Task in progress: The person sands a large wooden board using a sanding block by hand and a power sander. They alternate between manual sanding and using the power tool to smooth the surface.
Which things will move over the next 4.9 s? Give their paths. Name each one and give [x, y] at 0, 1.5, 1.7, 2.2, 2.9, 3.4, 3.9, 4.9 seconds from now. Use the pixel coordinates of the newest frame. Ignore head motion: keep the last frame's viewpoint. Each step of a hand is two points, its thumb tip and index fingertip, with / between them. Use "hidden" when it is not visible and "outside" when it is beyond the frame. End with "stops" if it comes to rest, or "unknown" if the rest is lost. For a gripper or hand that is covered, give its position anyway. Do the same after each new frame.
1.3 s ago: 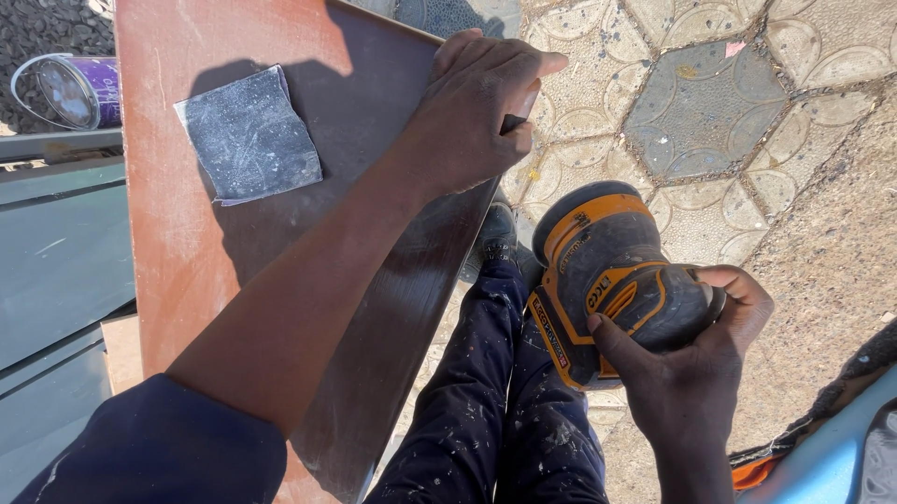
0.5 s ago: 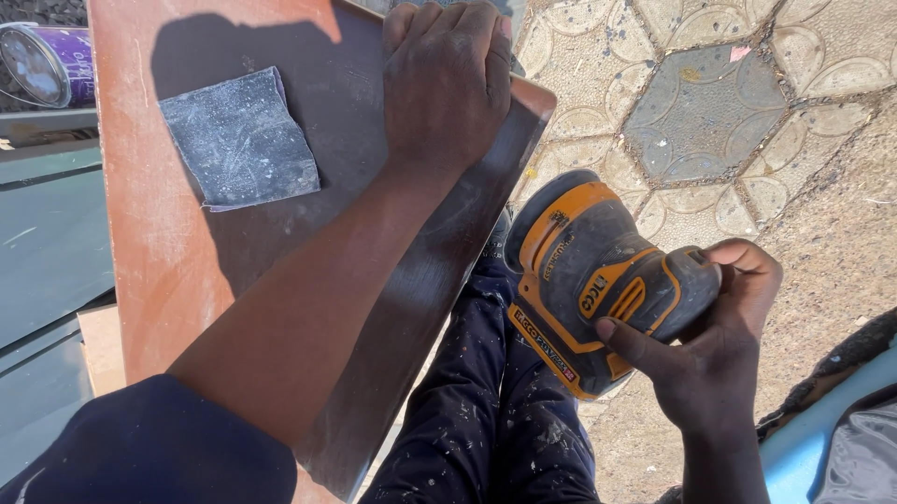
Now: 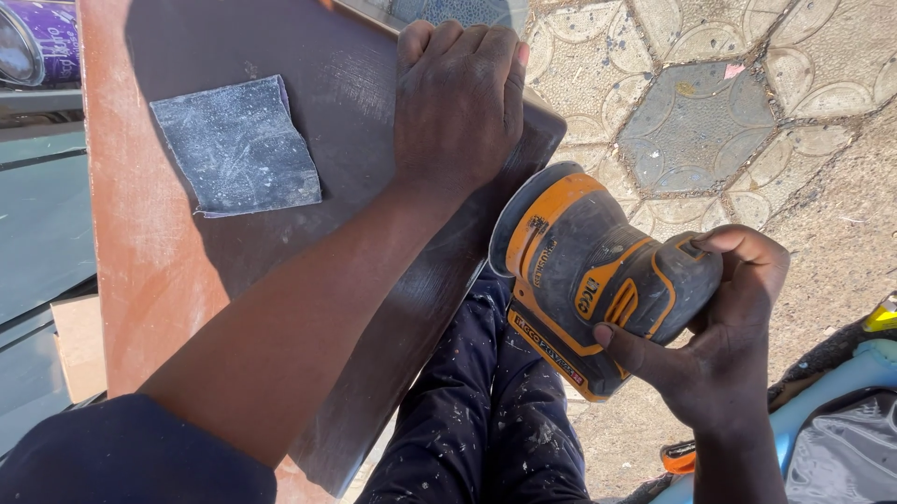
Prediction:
orange and black power sander: [596, 277] [688, 319] [664, 298] [284, 174] [135, 92] stops
grey and purple sandpaper sheet: [235, 147] [235, 147] [235, 147] [252, 264] [333, 291] [434, 223] [454, 229] [461, 308]
left hand: [525, 48]/[511, 64] [565, 156]/[552, 78] [492, 224]/[472, 154] [293, 328]/[288, 311] [235, 333]/[242, 313] [362, 223]/[373, 195] [520, 40]/[486, 78] [517, 44]/[485, 74]
right hand: [597, 333]/[694, 256] [672, 366]/[739, 339] [643, 361]/[723, 299] [225, 273]/[80, 146] [288, 339]/[276, 289] [406, 289]/[417, 225] [490, 227]/[459, 255] [486, 284]/[477, 307]

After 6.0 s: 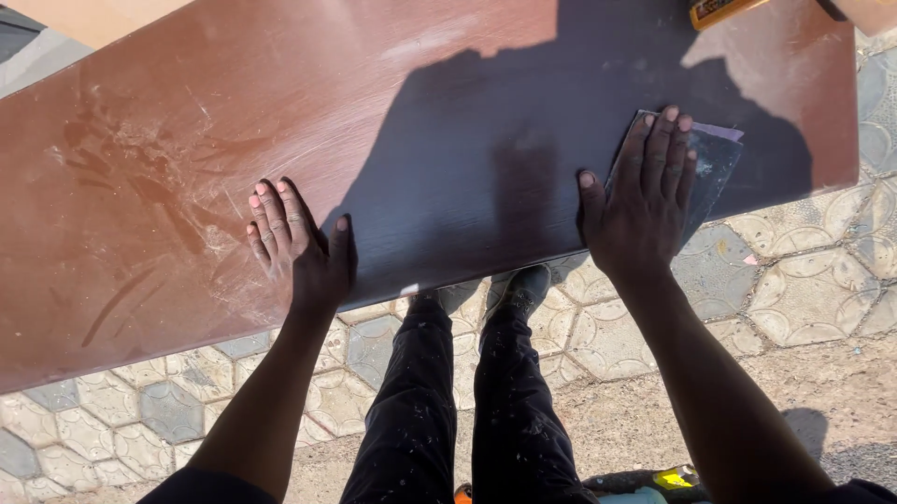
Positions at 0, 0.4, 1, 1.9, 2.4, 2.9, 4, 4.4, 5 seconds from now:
grey and purple sandpaper sheet: [677, 171] [474, 212] [492, 223] [404, 236] [358, 250] [442, 214] [151, 126] [187, 115] [237, 76]
left hand: [352, 221]/[282, 183] [257, 230]/[229, 200] [188, 234]/[200, 263] [191, 235]/[197, 269] [307, 272]/[318, 243] [160, 215]/[134, 201] [168, 203]/[134, 188] [179, 202]/[136, 184] [187, 205]/[148, 185]
right hand: [583, 172]/[643, 117] [407, 200]/[454, 161] [458, 216]/[515, 198] [419, 242]/[429, 243] [395, 256]/[406, 229] [473, 201]/[497, 179] [162, 146]/[169, 88] [220, 87]/[197, 54] [256, 80]/[268, 32]

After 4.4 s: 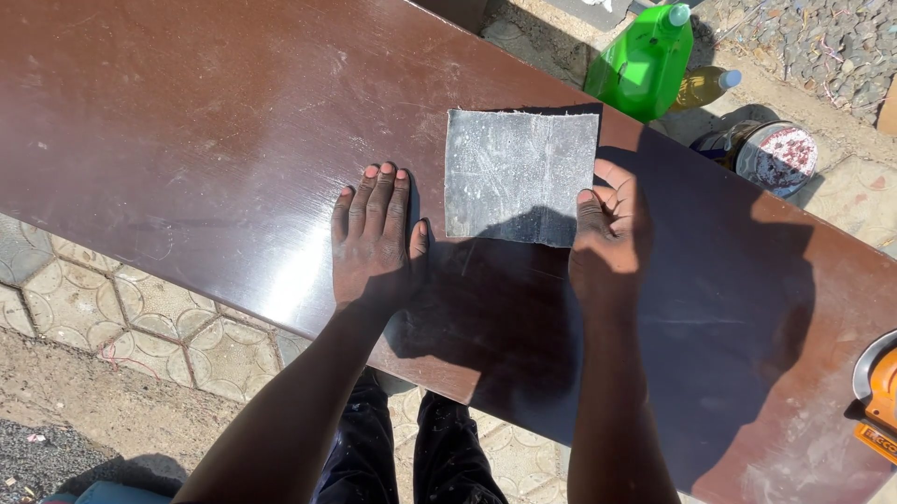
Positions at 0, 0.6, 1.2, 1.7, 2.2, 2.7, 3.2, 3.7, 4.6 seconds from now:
grey and purple sandpaper sheet: [520, 176] [577, 179] [680, 197] [566, 168] [432, 92] [660, 184] [590, 195] [549, 166] [396, 81]
left hand: [426, 220]/[406, 173] [425, 223]/[404, 173] [423, 221]/[403, 173] [421, 223]/[401, 175] [411, 217]/[391, 182] [403, 221]/[385, 172] [203, 149]/[160, 106] [202, 121]/[202, 92] [202, 120]/[183, 85]
right hand: [585, 202]/[597, 165] [593, 202]/[648, 194] [723, 179]/[728, 182] [496, 161]/[550, 109] [426, 95]/[446, 46] [595, 120]/[652, 153] [535, 129]/[603, 133] [505, 115]/[574, 110] [358, 93]/[386, 38]

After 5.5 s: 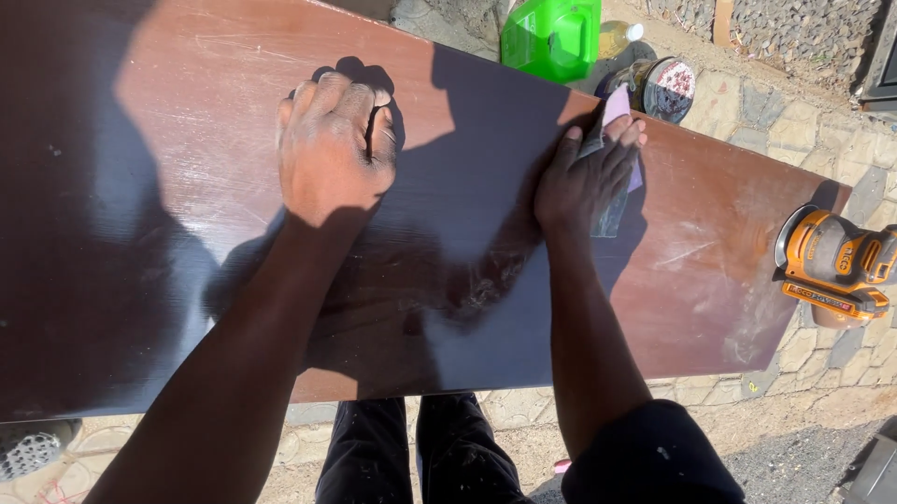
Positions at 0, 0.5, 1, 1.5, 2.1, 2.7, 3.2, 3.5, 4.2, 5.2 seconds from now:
grey and purple sandpaper sheet: [611, 161] [638, 171] [666, 161] [664, 205] [550, 332] [556, 345] [382, 352] [561, 373] [598, 359] [573, 261]
left hand: [382, 116]/[379, 104] [415, 20]/[383, 39] [424, 31]/[379, 45] [457, 93]/[408, 43] [478, 367]/[487, 349] [406, 386]/[394, 389] [359, 433]/[399, 389] [393, 416]/[418, 385] [380, 411]/[399, 394] [494, 382]/[513, 389]
right hand: [565, 132]/[615, 111] [596, 147]/[641, 127] [629, 143]/[672, 124] [621, 207]/[653, 168] [506, 358]/[519, 302] [512, 375]/[519, 327] [343, 412]/[327, 338] [534, 400]/[541, 356] [570, 376]/[598, 332] [525, 290]/[529, 248]

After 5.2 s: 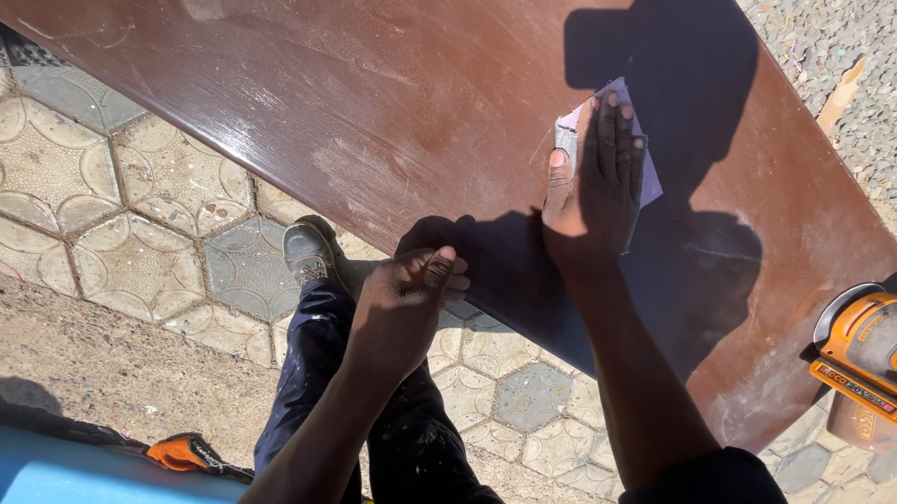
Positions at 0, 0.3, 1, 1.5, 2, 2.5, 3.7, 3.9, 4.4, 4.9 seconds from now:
grey and purple sandpaper sheet: [607, 157] [604, 150] [668, 104] [736, 46] [736, 42] [746, 60] [635, 174] [631, 180] [622, 171] [702, 164]
left hand: [449, 240]/[467, 269] [466, 160]/[473, 165] [466, 171]/[466, 149] [509, 152]/[482, 91] [508, 161]/[478, 95] [505, 147]/[480, 86] stops
right hand: [533, 176]/[564, 118] [542, 177]/[535, 136] [624, 125]/[602, 88] [647, 76]/[683, 16] [635, 75]/[676, 11] [655, 63]/[733, 15] [651, 171]/[706, 156] [637, 171]/[644, 173] [630, 171]/[648, 182] [640, 173]/[688, 131]

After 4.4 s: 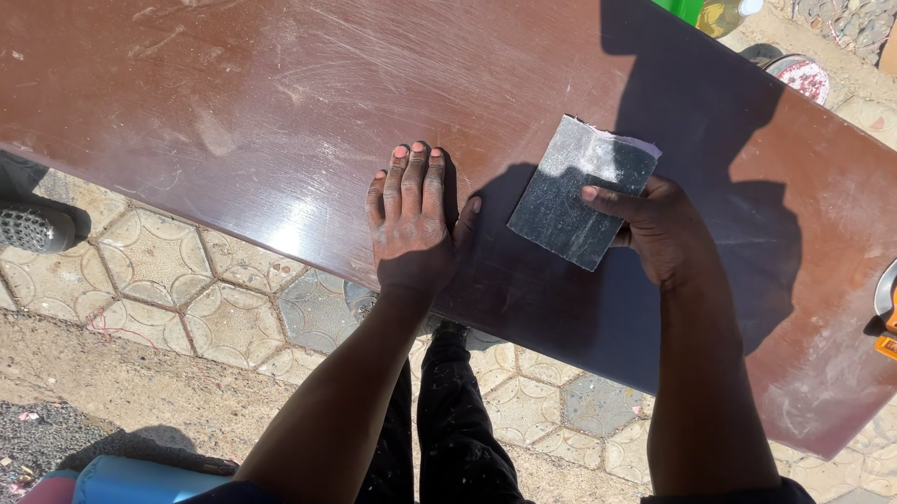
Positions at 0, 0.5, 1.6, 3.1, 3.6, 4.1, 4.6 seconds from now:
grey and purple sandpaper sheet: [583, 192] [651, 175] [624, 352] [322, 236] [677, 357] [716, 358] [685, 356]
left hand: [475, 195]/[433, 152] [471, 197]/[433, 151] [355, 269]/[358, 275] [227, 253]/[260, 283] [362, 228]/[377, 221] [603, 290]/[589, 309] [669, 379]/[651, 356]
right hand: [588, 191]/[611, 196] [594, 194]/[632, 146] [593, 314]/[648, 308] [274, 256]/[304, 199] [650, 320]/[703, 319] [693, 347]/[735, 332] [664, 365]/[678, 323]

